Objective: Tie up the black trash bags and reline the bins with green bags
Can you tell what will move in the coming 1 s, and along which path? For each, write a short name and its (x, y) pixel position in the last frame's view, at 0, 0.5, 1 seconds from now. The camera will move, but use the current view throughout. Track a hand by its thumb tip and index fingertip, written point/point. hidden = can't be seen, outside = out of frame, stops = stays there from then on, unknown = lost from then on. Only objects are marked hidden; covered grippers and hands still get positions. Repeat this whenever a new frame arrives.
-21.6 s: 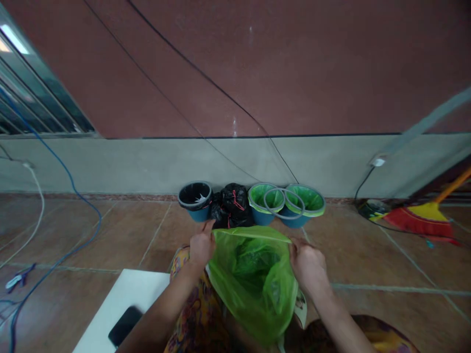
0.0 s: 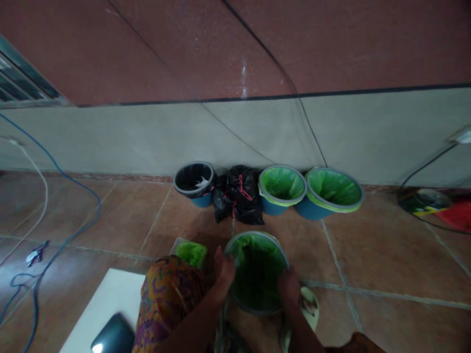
right hand: (285, 274)/(279, 270) (275, 250)/(277, 240) (284, 260)/(281, 252)

